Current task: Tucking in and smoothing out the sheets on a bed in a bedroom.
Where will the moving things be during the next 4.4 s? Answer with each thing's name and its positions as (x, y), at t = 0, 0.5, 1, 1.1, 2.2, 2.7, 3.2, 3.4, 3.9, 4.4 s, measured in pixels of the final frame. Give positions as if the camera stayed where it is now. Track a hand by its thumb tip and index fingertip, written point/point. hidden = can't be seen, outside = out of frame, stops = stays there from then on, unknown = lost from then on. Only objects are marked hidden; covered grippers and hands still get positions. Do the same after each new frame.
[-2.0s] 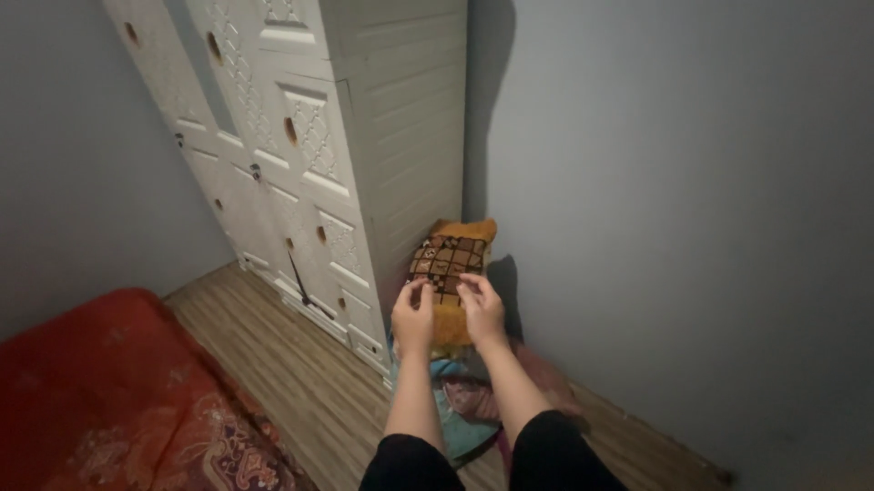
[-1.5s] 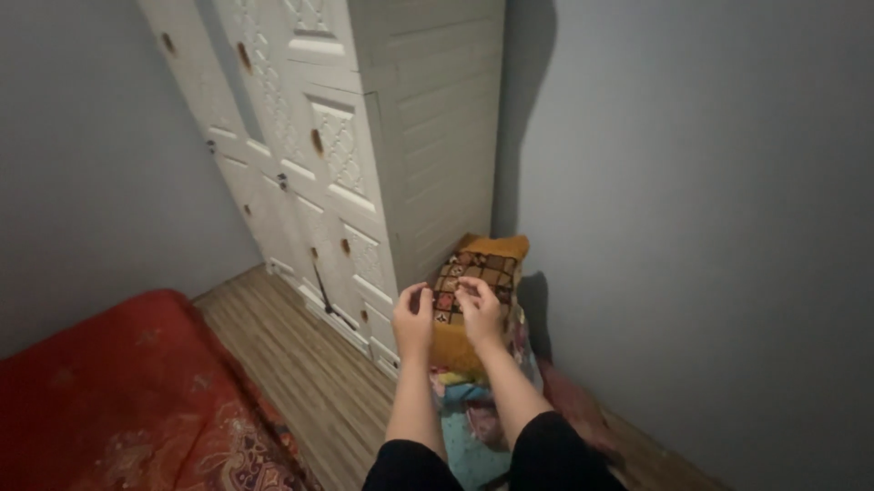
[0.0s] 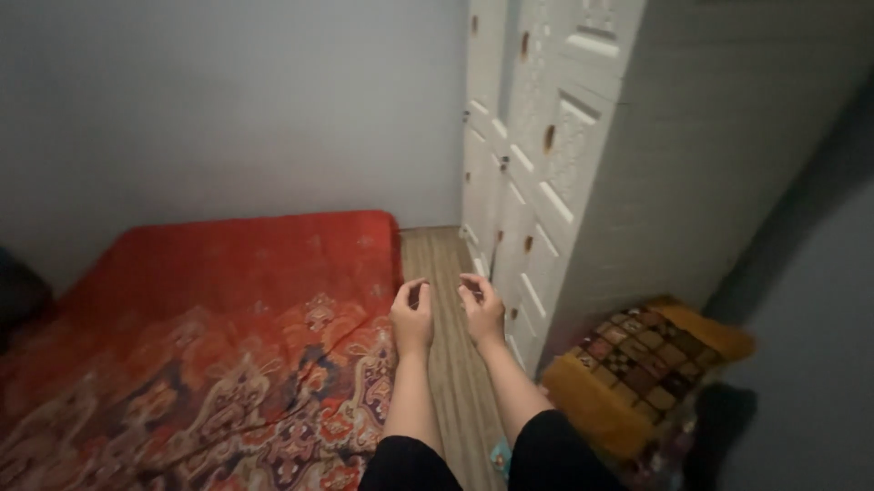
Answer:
left hand: (424, 285)/(423, 281) (348, 290)/(347, 285) (247, 324)/(245, 321) (219, 342)/(217, 338) (197, 486)/(189, 482) outside outside outside outside outside
right hand: (463, 287)/(462, 277) (388, 287)/(386, 277) (292, 312)/(288, 301) (267, 326)/(264, 314) (238, 442)/(227, 431) outside outside outside outside outside

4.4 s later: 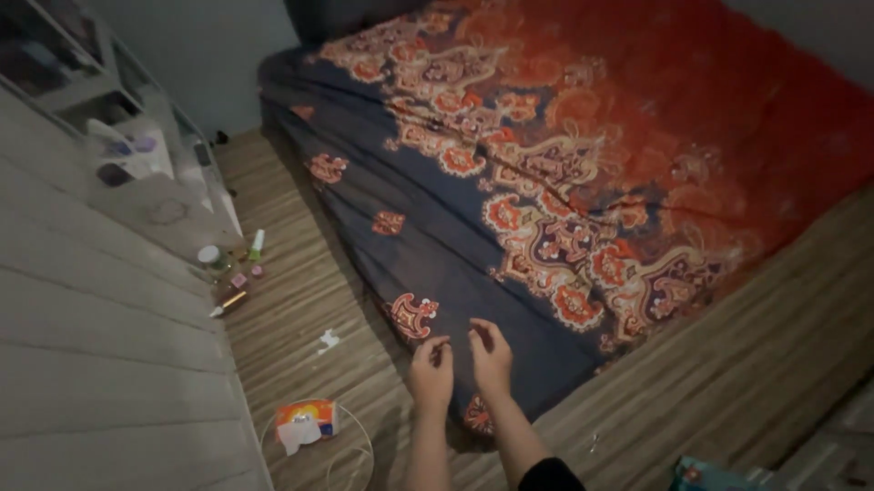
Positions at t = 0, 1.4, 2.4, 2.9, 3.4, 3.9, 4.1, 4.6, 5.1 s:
left hand: (446, 343)/(445, 337) (421, 366)/(419, 367) (428, 372)/(417, 367) (455, 365)/(455, 354) (459, 373)/(457, 373) (441, 398)/(443, 402) (438, 402)/(440, 404) (447, 392)/(442, 398) (445, 398)/(441, 397)
right hand: (472, 330)/(472, 321) (455, 364)/(462, 348) (462, 367)/(463, 351) (474, 361)/(473, 360) (477, 372)/(477, 373) (469, 387)/(470, 381) (467, 408)/(466, 408) (465, 386)/(467, 379) (470, 390)/(470, 384)

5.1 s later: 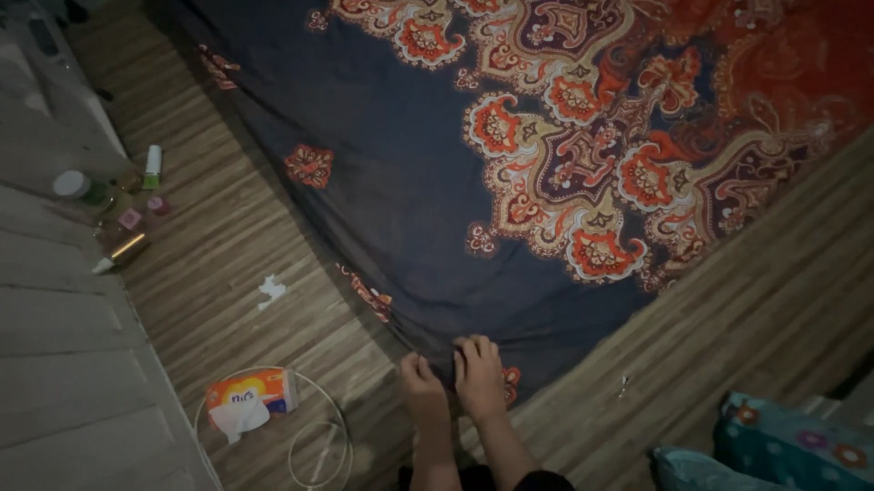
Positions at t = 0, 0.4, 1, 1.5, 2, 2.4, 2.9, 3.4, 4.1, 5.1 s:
left hand: (421, 357)/(415, 355) (430, 365)/(429, 359) (441, 363)/(426, 352) (455, 370)/(452, 362) (454, 387)/(451, 387) (439, 375)/(438, 380) (444, 389)/(447, 401) (426, 367)/(431, 368) (423, 374)/(427, 378) (420, 361)/(425, 366)
right hand: (458, 352)/(458, 342) (458, 357)/(454, 340) (473, 353)/(479, 333) (475, 361)/(472, 349) (473, 384)/(476, 377) (503, 357)/(501, 370) (511, 376)/(507, 380) (517, 363)/(516, 367) (526, 375)/(519, 377) (535, 375)/(526, 376)

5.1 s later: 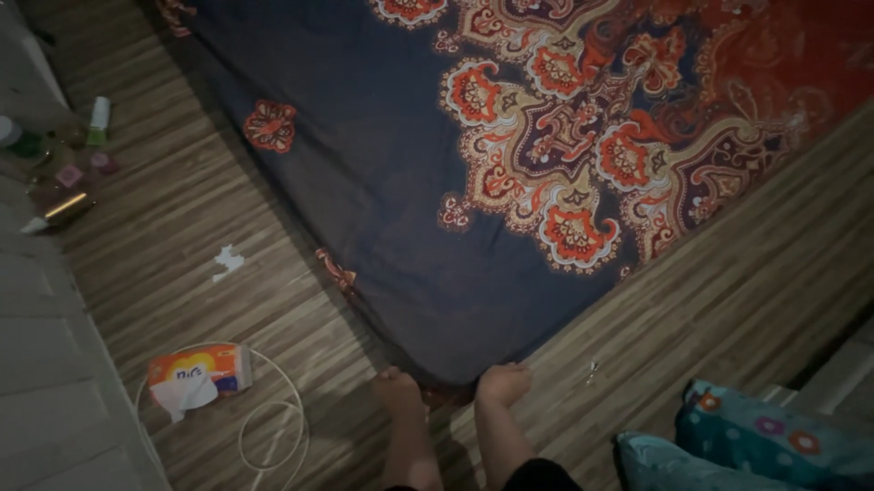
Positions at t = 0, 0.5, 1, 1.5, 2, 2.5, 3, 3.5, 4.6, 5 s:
left hand: (393, 344)/(398, 350) (418, 351)/(415, 350) (461, 293)/(463, 286) (509, 312)/(506, 299) (564, 335)/(554, 306) unknown
right hand: (516, 366)/(506, 366) (507, 353)/(517, 349) (549, 306)/(556, 288) (616, 324)/(620, 296) (694, 337)/(701, 291) outside unknown

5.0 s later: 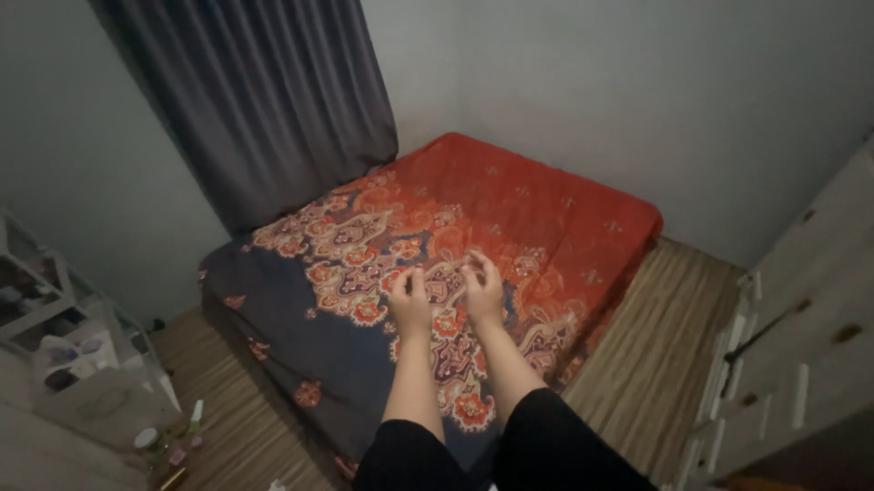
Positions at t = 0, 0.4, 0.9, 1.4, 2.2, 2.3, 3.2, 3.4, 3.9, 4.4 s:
left hand: (417, 269)/(419, 270) (436, 251)/(436, 250) (451, 244)/(448, 245) (455, 237)/(451, 238) (468, 220)/(464, 222) (470, 218)/(466, 219) (450, 206)/(445, 208) (448, 204)/(441, 204) (437, 210)/(431, 214) (432, 210)/(428, 212)
right hand: (466, 267)/(472, 251) (476, 247)/(480, 233) (483, 242)/(484, 229) (488, 233)/(489, 221) (496, 218)/(494, 208) (496, 216)/(494, 205) (467, 202)/(463, 192) (461, 201)/(455, 191) (454, 198)/(448, 188) (449, 198)/(442, 190)

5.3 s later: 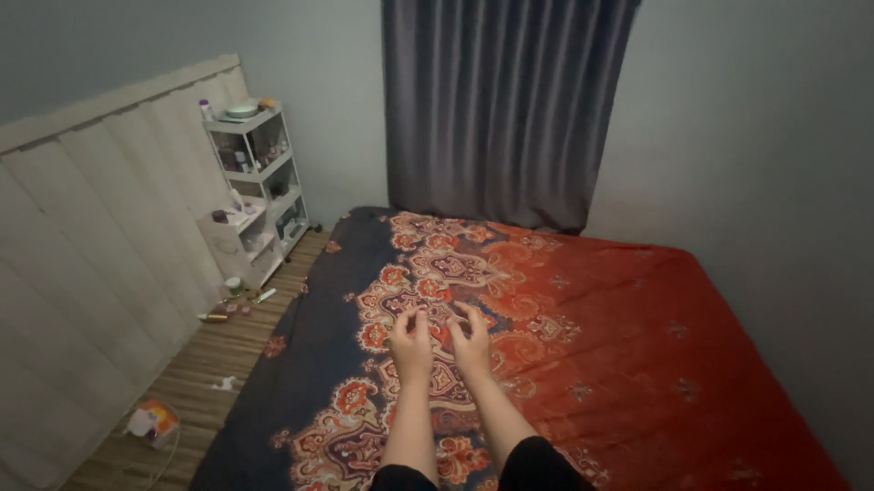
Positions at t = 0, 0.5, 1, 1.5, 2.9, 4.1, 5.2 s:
left hand: (421, 312)/(423, 309) (449, 316)/(448, 312) (462, 314)/(460, 311) (484, 308)/(484, 305) (616, 322)/(612, 318) (732, 349)/(720, 342) (819, 390)/(808, 383)
right hand: (450, 320)/(455, 304) (477, 326)/(482, 310) (497, 317)/(503, 301) (525, 314)/(528, 299) (670, 323)/(650, 311) (772, 358)/(753, 341) (868, 402)/(847, 382)

